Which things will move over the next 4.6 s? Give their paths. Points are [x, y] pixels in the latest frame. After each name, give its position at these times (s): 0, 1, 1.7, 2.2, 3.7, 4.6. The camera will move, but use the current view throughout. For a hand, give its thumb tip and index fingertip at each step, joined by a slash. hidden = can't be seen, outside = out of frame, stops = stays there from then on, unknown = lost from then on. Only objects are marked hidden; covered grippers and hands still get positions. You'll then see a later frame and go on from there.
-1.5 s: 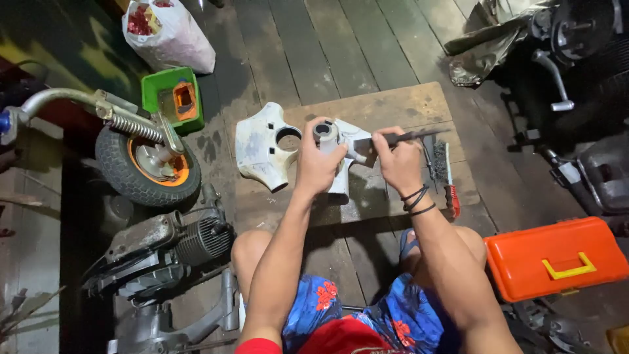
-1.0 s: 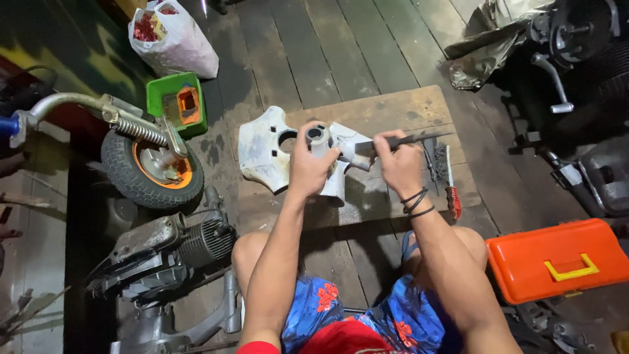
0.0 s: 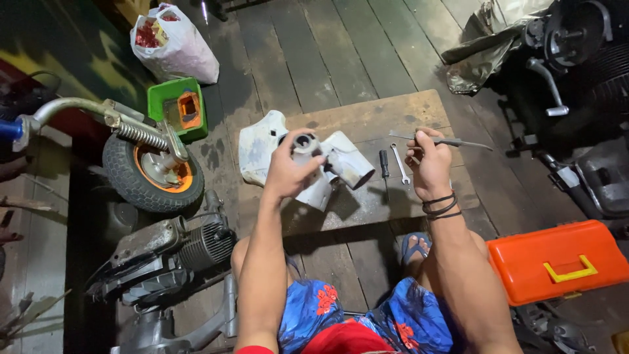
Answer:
white scooter handlebar housing with tubular ends: [327, 167] [313, 165] [319, 166] [321, 165] stops
flat metal file: [439, 141] [413, 158] [370, 178] [368, 179] [368, 179] [372, 176]
left hand: [324, 163]/[314, 134] [308, 157]/[296, 127] [311, 161]/[306, 128] [319, 157]/[306, 131] [323, 156]/[310, 130] [324, 156]/[310, 131]
right hand: [421, 132]/[421, 132] [381, 150]/[382, 146] [351, 169]/[356, 166] [347, 166]/[353, 164] [351, 164]/[355, 163] [356, 161]/[359, 160]

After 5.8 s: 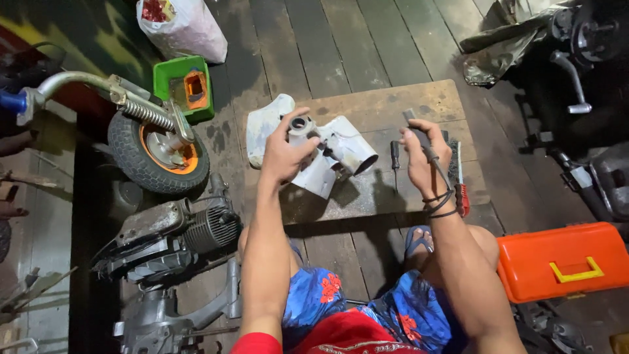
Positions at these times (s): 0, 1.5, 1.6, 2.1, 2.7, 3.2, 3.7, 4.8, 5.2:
white scooter handlebar housing with tubular ends: [325, 152] [334, 152] [336, 152] [335, 151] [335, 150] [335, 148] [333, 146] [300, 144] [300, 146]
flat metal file: [427, 148] [372, 171] [368, 169] [367, 173] [380, 170] [379, 169] [367, 176] [453, 148] [440, 161]
left hand: [324, 144]/[311, 113] [335, 142]/[318, 111] [339, 144]/[323, 112] [337, 143]/[322, 111] [335, 138]/[319, 110] [334, 131]/[318, 105] [332, 127]/[312, 107] [287, 122]/[267, 106] [289, 129]/[273, 111]
right hand: [409, 131]/[409, 123] [354, 166]/[358, 157] [352, 165]/[355, 155] [350, 168]/[354, 158] [362, 163]/[363, 155] [357, 168]/[363, 158] [354, 166]/[356, 159] [441, 123]/[435, 133] [428, 131]/[412, 128]

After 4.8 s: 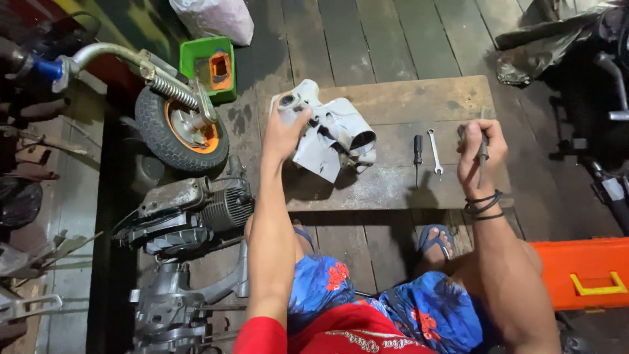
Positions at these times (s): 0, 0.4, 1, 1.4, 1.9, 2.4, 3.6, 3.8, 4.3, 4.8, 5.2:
white scooter handlebar housing with tubular ends: [323, 133] [323, 135] [327, 140] [326, 138] [326, 138] [327, 138] [331, 137] [330, 137] [333, 137] stops
flat metal file: [484, 148] [468, 160] [456, 151] [451, 151] [450, 154] [448, 156] [369, 178] [358, 178] [353, 176] [357, 175] [362, 173]
left hand: [312, 109]/[293, 92] [314, 117]/[298, 97] [322, 123]/[306, 102] [316, 115]/[307, 104] [309, 107]/[305, 99] [305, 107]/[301, 102] [320, 111]/[306, 103] [319, 110]/[304, 103] [324, 111]/[308, 105] [328, 111]/[315, 108] [333, 110]/[318, 106]
right hand: [473, 120]/[465, 130] [459, 128]/[441, 124] [440, 137]/[443, 129] [432, 140]/[440, 130] [431, 142]/[437, 133] [430, 144]/[435, 135] [350, 174]/[353, 164] [338, 168]/[342, 161] [338, 163]/[345, 163] [341, 162]/[344, 160] [345, 163]/[347, 159]

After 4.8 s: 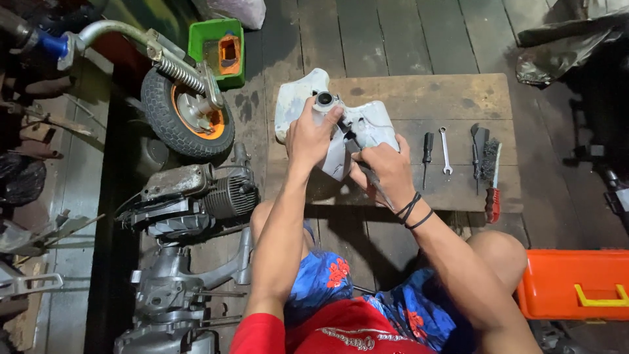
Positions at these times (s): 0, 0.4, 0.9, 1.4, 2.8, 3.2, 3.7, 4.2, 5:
flat metal file: [368, 174] [372, 172] [378, 168] [379, 169] [384, 169] [379, 166] [378, 165] [389, 169] [385, 172]
right hand: [351, 160]/[355, 158] [355, 161]/[358, 156] [359, 161]/[360, 158] [360, 158]/[362, 156] [363, 160]/[366, 156] [361, 157]/[366, 153] [361, 157]/[366, 153] [366, 162]/[367, 156] [364, 162]/[366, 157]

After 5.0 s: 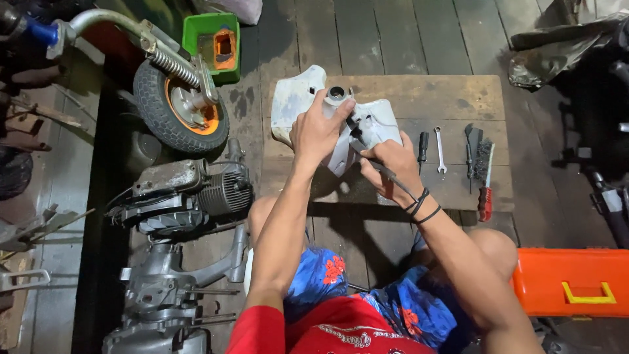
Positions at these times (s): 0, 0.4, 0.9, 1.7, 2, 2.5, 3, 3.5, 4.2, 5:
white scooter handlebar housing with tubular ends: [354, 128] [355, 128] [355, 128] [355, 129] [355, 129] [354, 129] [356, 127] [348, 129] [347, 142] [365, 123]
flat metal file: [383, 170] [379, 171] [384, 172] [386, 174] [386, 174] [386, 174] [383, 178] [413, 154] [469, 139] [386, 159]
left hand: [354, 101]/[338, 96] [356, 102]/[338, 99] [355, 103]/[337, 96] [356, 103]/[338, 98] [355, 103]/[338, 97] [356, 101]/[339, 97] [357, 99]/[339, 95] [351, 119]/[331, 102] [349, 147]/[334, 98] [357, 132]/[349, 133]
right hand: [362, 160]/[364, 155] [360, 157]/[363, 152] [364, 161]/[366, 154] [365, 160]/[367, 155] [366, 161]/[366, 157] [365, 161]/[367, 159] [367, 157]/[368, 158] [398, 144]/[401, 129] [473, 125]/[489, 105] [382, 164]/[379, 144]

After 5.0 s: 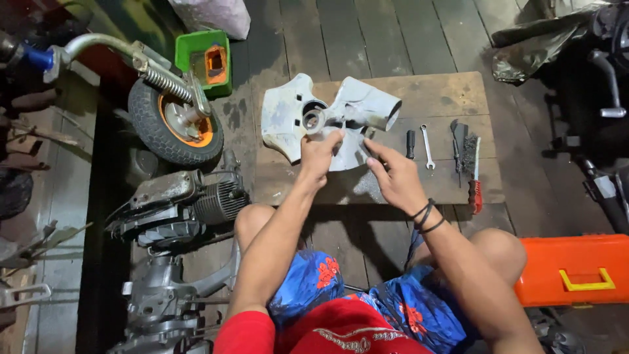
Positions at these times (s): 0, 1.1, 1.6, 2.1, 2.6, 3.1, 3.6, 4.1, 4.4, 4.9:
white scooter handlebar housing with tubular ends: [351, 123] [359, 132] stops
left hand: [344, 132]/[337, 134] [355, 145]/[347, 143] [354, 148]/[352, 146] [353, 149]/[350, 148] [352, 145]/[350, 145] [355, 145]/[351, 145] [353, 143]/[346, 144] stops
right hand: [369, 160]/[365, 141] [375, 158]/[368, 146] [377, 159]/[368, 146] [376, 163]/[366, 150] [375, 161]/[364, 146] [383, 160]/[370, 149] [376, 156]/[362, 143] stops

